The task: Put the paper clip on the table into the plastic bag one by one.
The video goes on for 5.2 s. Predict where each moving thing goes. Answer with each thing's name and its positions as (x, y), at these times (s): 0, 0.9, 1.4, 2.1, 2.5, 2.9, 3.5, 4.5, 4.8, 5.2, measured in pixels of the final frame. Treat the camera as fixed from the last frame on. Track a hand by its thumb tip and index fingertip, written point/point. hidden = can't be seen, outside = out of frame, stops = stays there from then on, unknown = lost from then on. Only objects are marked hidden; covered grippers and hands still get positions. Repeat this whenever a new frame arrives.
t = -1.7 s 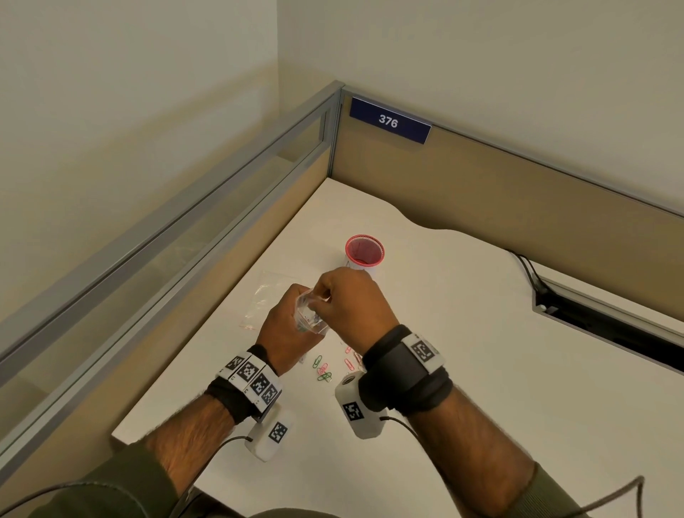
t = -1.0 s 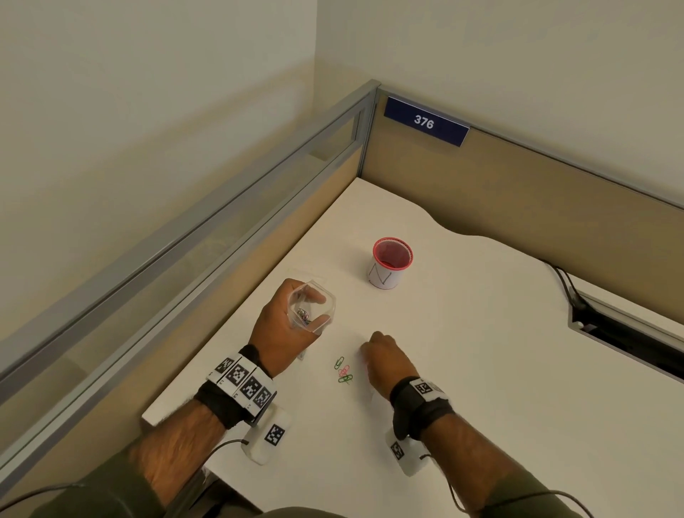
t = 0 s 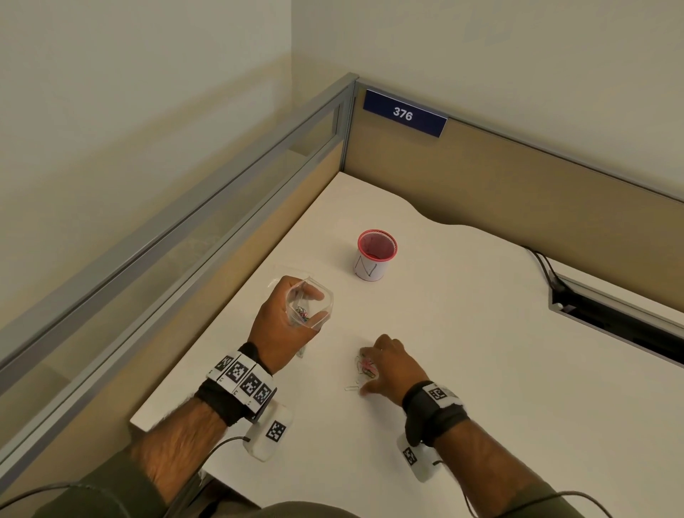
clear plastic zip bag: (308, 308) (313, 301) (327, 303) (311, 301) stops
bunch of pink paper clips: (368, 368) (374, 323) (338, 289) hidden hidden hidden hidden hidden hidden hidden
green paper clip: (376, 374) (376, 374) (376, 374) (376, 374) (376, 374) (376, 374) (376, 374) (376, 374) (376, 374) (356, 374)
left hand: (325, 315)/(312, 295) (329, 308)/(315, 290) (347, 314)/(333, 287) (327, 311)/(315, 290) (327, 310)/(314, 289) (327, 309)/(313, 289) (330, 311)/(316, 291) stops
right hand: (361, 392)/(362, 354) (377, 329)/(380, 330) (335, 285)/(336, 278) (374, 363)/(364, 355) (332, 374)/(328, 360) (375, 365)/(371, 356) (368, 365)/(367, 368) (370, 296)/(365, 292) (388, 378)/(386, 369) (363, 374)/(362, 370)

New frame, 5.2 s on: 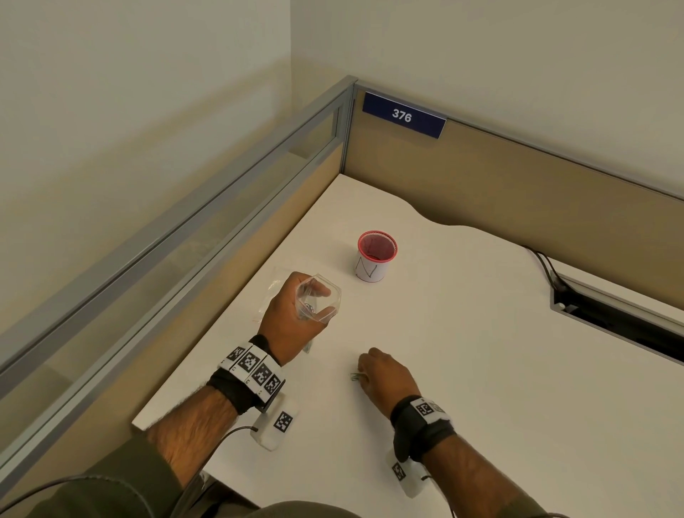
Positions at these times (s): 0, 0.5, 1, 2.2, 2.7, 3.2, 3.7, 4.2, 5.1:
white paper clip: (355, 387) (355, 387) (355, 387) (355, 387) (355, 387) (355, 387) (355, 387) (357, 377) (359, 368)
right hand: (364, 375)/(362, 371) (365, 361)/(368, 364) (370, 374)/(374, 363) (364, 312)/(357, 307) (357, 374)/(356, 372) (365, 321)/(368, 322) (351, 284)/(348, 280) (365, 375)/(371, 371) (361, 376)/(366, 363)

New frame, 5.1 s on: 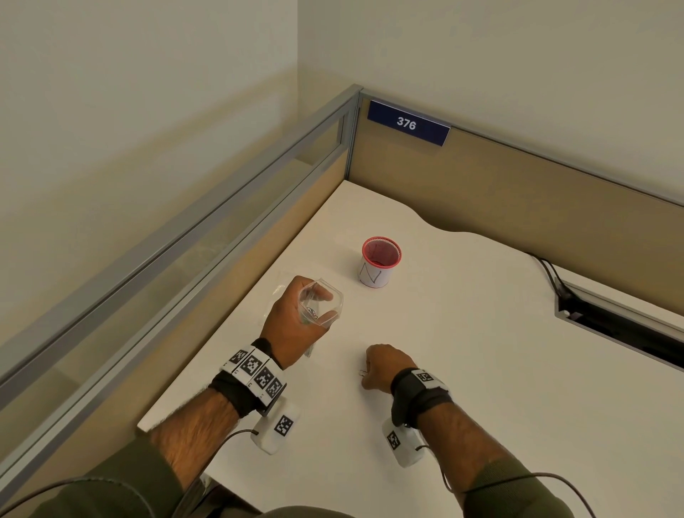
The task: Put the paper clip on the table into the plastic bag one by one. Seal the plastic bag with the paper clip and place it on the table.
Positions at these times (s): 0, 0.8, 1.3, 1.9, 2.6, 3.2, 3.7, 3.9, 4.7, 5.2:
clear plastic zip bag: (318, 305) (326, 309) (325, 310) (355, 340) (339, 303) (357, 315) (357, 318) (348, 320) (341, 321) (344, 315)
white paper clip: (363, 374) (352, 293) hidden hidden hidden hidden hidden hidden hidden hidden
left hand: (334, 315)/(322, 295) (340, 320)/(330, 299) (342, 326)/(332, 297) (351, 326)/(336, 290) (332, 283)/(328, 283) (326, 293)/(328, 286) (333, 297)/(333, 298) (333, 296)/(333, 297) (331, 294)/(331, 296) (324, 286)/(323, 288)
right hand: (365, 381)/(370, 368) (357, 299)/(354, 296) (324, 339)/(325, 321) (377, 307)/(371, 310) (365, 309)/(369, 290) (378, 301)/(377, 302) (377, 302)/(378, 304) (367, 303)/(368, 299) (346, 300)/(353, 300) (377, 300)/(381, 303)

